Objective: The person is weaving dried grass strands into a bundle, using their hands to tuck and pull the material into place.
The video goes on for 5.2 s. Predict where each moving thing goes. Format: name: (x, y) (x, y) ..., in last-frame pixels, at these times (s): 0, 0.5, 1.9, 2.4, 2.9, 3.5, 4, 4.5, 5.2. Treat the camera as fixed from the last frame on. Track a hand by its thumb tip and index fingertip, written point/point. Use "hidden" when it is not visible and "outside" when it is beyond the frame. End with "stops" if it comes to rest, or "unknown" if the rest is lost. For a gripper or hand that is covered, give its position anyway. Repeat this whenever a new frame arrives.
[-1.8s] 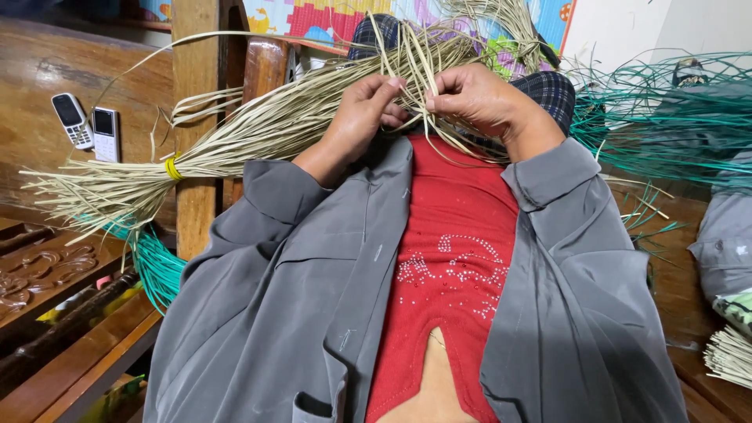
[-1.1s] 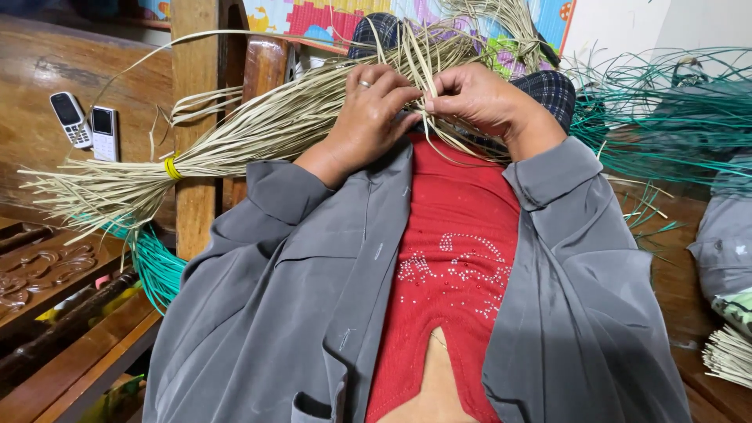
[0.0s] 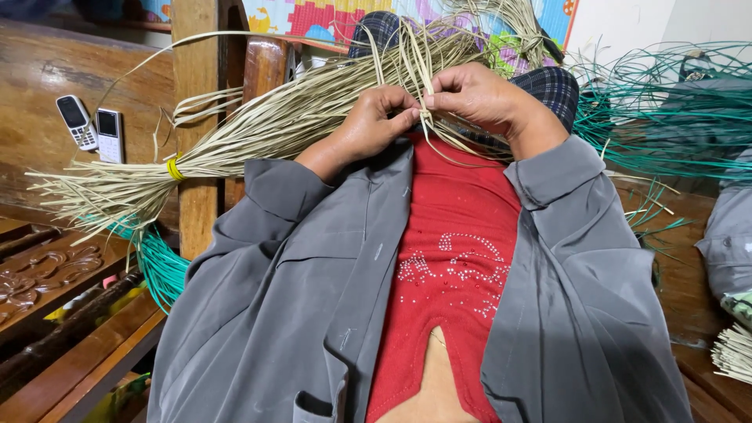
right hand: (428, 103)/(430, 109) (432, 100)/(424, 100) (427, 143)/(440, 116) (430, 113)/(427, 99) (430, 100)/(430, 94) (431, 116)/(428, 113) (427, 94)/(428, 89) (427, 95)/(427, 91) (434, 95)/(441, 99)

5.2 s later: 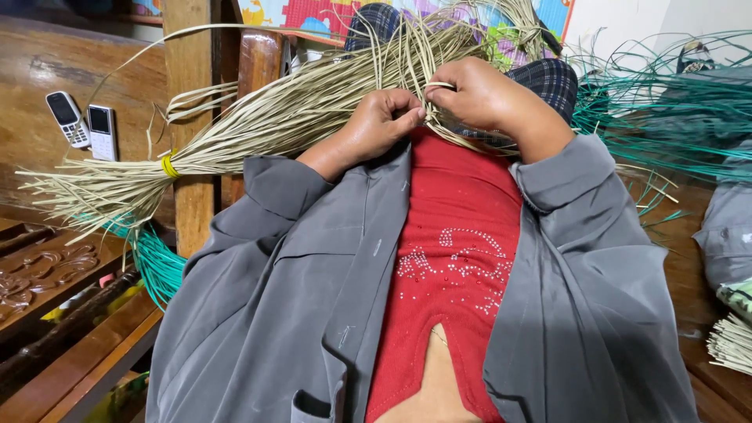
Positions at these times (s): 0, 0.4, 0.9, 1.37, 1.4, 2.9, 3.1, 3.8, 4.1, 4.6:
right hand: (433, 96)/(440, 99) (430, 99)/(427, 101) (433, 108)/(429, 107) (424, 105)/(429, 100) (426, 108)/(431, 103) (431, 130)/(444, 126) (437, 125)/(444, 119) (435, 109)/(431, 99) (439, 92)/(433, 74) (438, 118)/(456, 108)

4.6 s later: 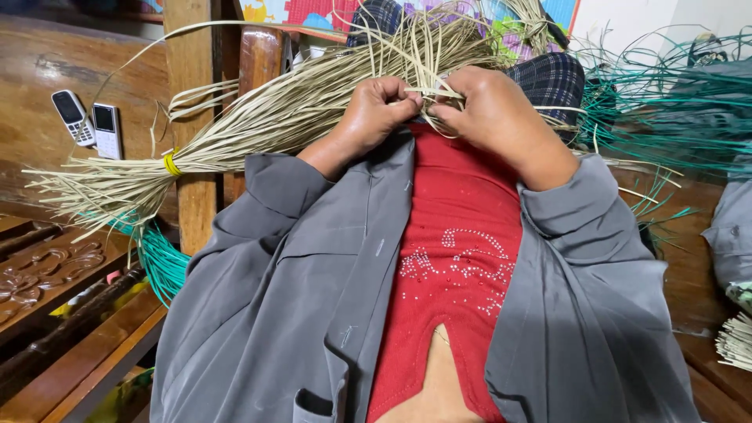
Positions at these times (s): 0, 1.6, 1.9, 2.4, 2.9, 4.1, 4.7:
right hand: (440, 110)/(459, 99) (469, 71)/(473, 61) (443, 108)/(443, 86) (448, 102)/(444, 89) (445, 101)/(439, 89) (448, 107)/(445, 85) (438, 112)/(437, 113)

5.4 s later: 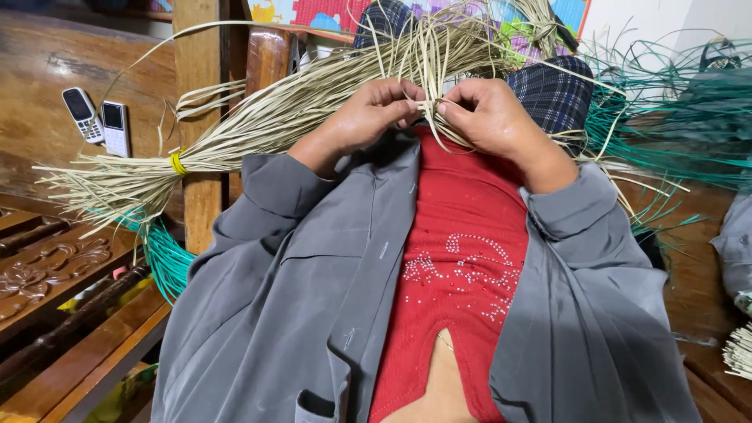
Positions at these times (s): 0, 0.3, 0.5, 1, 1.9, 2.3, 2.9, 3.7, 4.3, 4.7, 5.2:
left hand: (411, 106)/(423, 105) (411, 102)/(414, 107) (415, 102)/(413, 108) (415, 102)/(413, 111) (421, 105)/(421, 113) (422, 106)/(420, 113) (419, 103)/(416, 117) (420, 78)/(417, 81) (405, 106)/(406, 103) (412, 111)/(411, 112) (419, 103)/(419, 108)
right hand: (444, 110)/(446, 113) (444, 108)/(446, 112) (445, 109)/(446, 111) (444, 109)/(446, 114) (438, 120)/(440, 112) (435, 112)/(437, 117) (428, 117)/(436, 117) (424, 118)/(433, 123) (424, 119)/(434, 122) (425, 122)/(432, 120) (420, 119)/(424, 109)

